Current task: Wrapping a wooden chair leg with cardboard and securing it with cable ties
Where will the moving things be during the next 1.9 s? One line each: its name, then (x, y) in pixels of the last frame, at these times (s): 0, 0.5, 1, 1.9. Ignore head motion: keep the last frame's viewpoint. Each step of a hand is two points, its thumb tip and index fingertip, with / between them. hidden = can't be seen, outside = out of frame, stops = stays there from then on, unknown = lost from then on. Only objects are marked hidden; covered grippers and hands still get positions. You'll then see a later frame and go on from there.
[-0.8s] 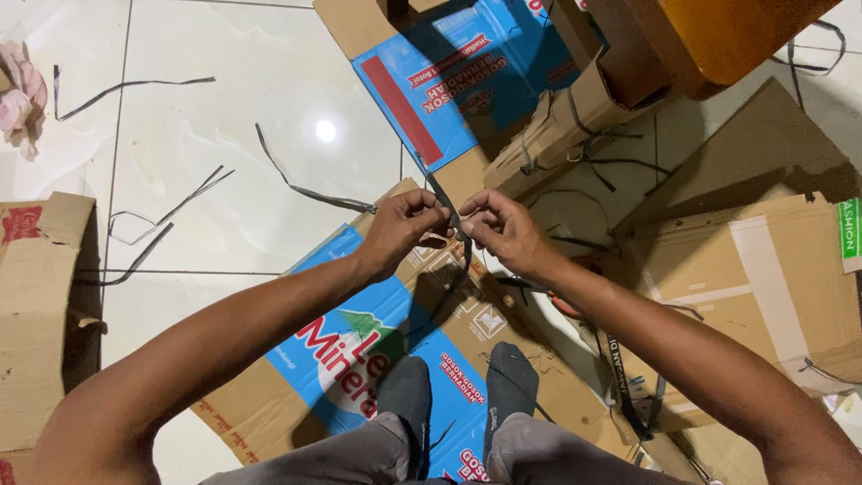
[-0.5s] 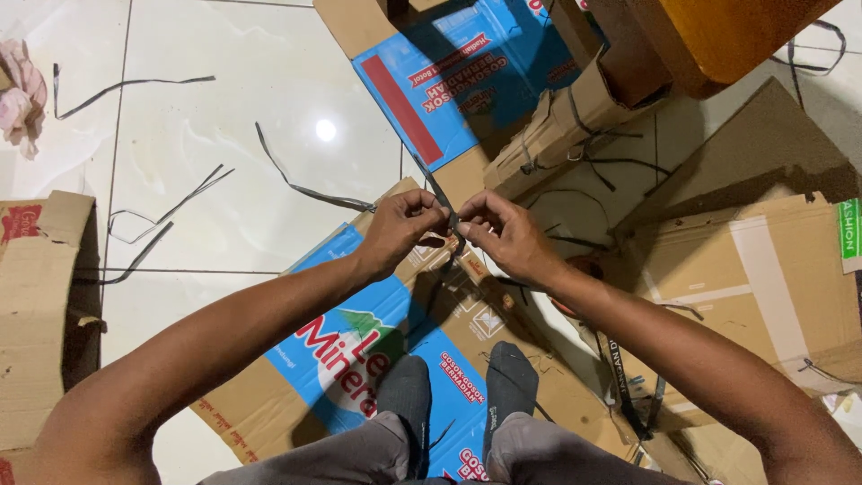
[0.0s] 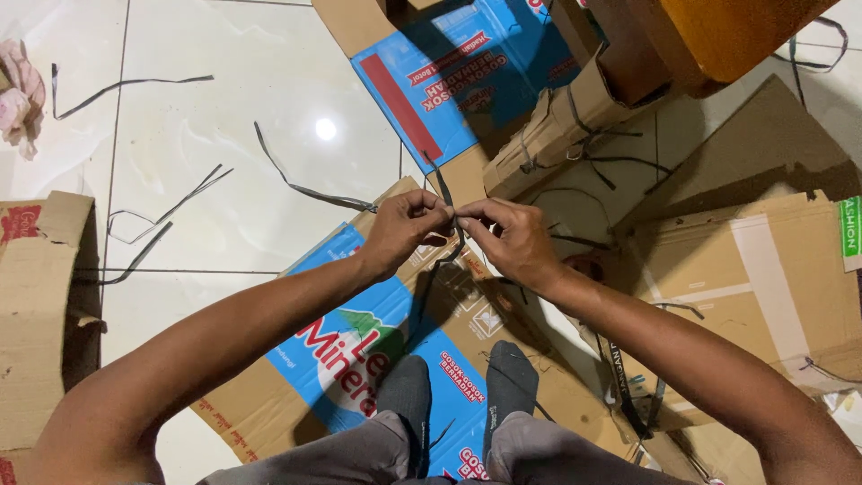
black plastic tie strip: (457, 222) (456, 224) (458, 226) (405, 157)
left hand: (454, 210)/(450, 211) (454, 210)/(452, 210) (456, 218)/(452, 216) (408, 161)/(410, 162)
right hand: (460, 217)/(454, 213) (461, 220)/(456, 208) (464, 221)/(462, 220) (531, 278)/(531, 270)

